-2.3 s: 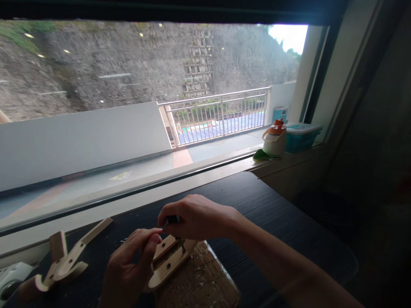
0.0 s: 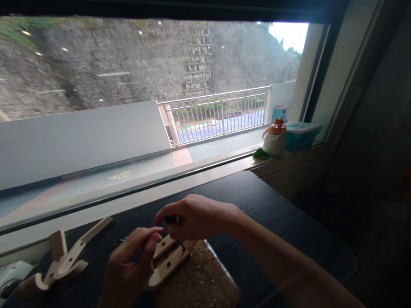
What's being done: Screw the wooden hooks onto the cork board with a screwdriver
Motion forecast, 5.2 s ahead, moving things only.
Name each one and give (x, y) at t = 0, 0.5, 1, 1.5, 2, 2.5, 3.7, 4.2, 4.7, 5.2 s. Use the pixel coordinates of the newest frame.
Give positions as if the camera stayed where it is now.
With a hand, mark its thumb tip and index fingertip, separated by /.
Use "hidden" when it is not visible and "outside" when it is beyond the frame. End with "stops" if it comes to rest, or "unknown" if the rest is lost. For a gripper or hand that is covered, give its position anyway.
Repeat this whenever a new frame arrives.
left hand: (159, 239)/(161, 235) (160, 238)/(162, 238) (160, 238)/(162, 236) (160, 239)/(162, 234) (160, 238)/(161, 236) (160, 237)/(162, 236) (146, 239)/(153, 228) (154, 233)/(164, 227) (148, 229)/(163, 228) (147, 226)/(162, 229)
right hand: (168, 231)/(158, 229) (167, 231)/(158, 234) (167, 230)/(159, 229) (168, 227)/(161, 220) (165, 229)/(163, 227) (165, 234)/(155, 230) (161, 233)/(151, 226) (162, 232)/(150, 229) (163, 229)/(155, 227) (165, 225)/(156, 223)

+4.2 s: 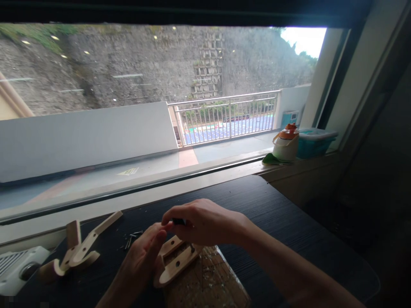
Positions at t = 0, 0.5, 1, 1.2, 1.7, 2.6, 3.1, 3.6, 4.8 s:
black-handled screwdriver: (179, 222) (184, 231) (184, 232) (182, 233) (184, 231) (181, 233) (183, 230) (179, 237) (184, 232)
left hand: (166, 230)/(174, 226) (160, 226)/(173, 226) (159, 223)/(172, 227) (158, 222)/(172, 227) (160, 224)/(172, 228) stops
right hand: (175, 230)/(163, 226) (176, 227)/(168, 225) (178, 224)/(169, 220) (179, 225)/(165, 224) (182, 222)/(171, 219) (174, 225)/(167, 227) (180, 223)/(170, 217) (173, 225)/(168, 235) (175, 223)/(171, 222)

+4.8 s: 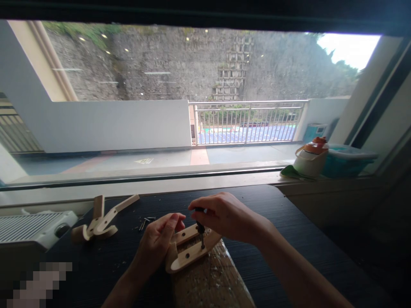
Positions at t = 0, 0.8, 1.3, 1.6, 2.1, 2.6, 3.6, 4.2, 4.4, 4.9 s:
left hand: (178, 215)/(184, 222) (178, 241)/(188, 220) (180, 218)/(188, 221) stops
right hand: (194, 216)/(188, 214) (192, 218)/(185, 212) (195, 216)/(185, 211) (198, 217)/(187, 217) (198, 209)/(194, 211) (194, 219)/(191, 220) (193, 224)/(181, 225) (190, 225)/(180, 224) (192, 215)/(190, 212) (194, 220)/(186, 224)

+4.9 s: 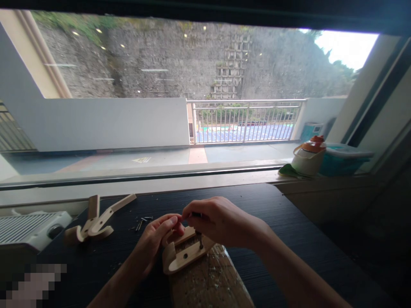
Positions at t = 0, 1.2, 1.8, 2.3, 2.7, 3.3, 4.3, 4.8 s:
right hand: (192, 220)/(184, 224) (192, 222)/(179, 224) (188, 228)/(176, 226) (191, 226)/(178, 229) (195, 215)/(190, 218) (192, 220)/(185, 221) (188, 235)/(177, 230) (188, 228)/(187, 226)

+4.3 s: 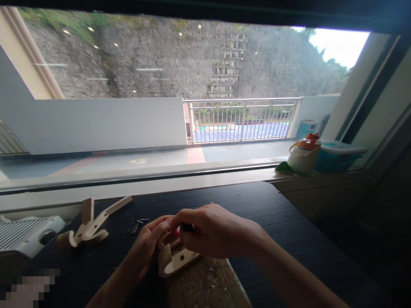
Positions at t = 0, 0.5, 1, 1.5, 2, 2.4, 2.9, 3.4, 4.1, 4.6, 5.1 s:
right hand: (182, 237)/(171, 232) (183, 230)/(181, 227) (179, 231)/(180, 226) (186, 224)/(176, 222) (183, 229)/(170, 226) (186, 225)/(179, 227) (186, 221)/(182, 224) (187, 226)/(176, 225) (187, 225)/(182, 222) (185, 219)/(184, 219) (189, 223)/(179, 227)

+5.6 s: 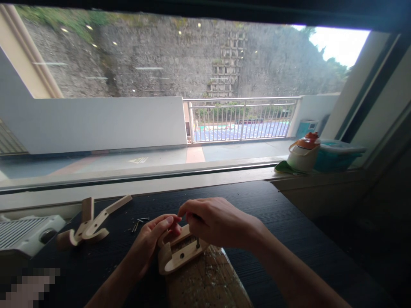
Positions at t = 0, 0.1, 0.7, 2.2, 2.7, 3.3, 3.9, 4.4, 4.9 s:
right hand: (191, 219)/(181, 220) (190, 219)/(178, 219) (191, 217)/(179, 217) (187, 222)/(183, 221) (189, 220)/(187, 224) (192, 220)/(183, 224) (185, 226)/(174, 234) (193, 231)/(176, 232) (187, 220)/(180, 226)

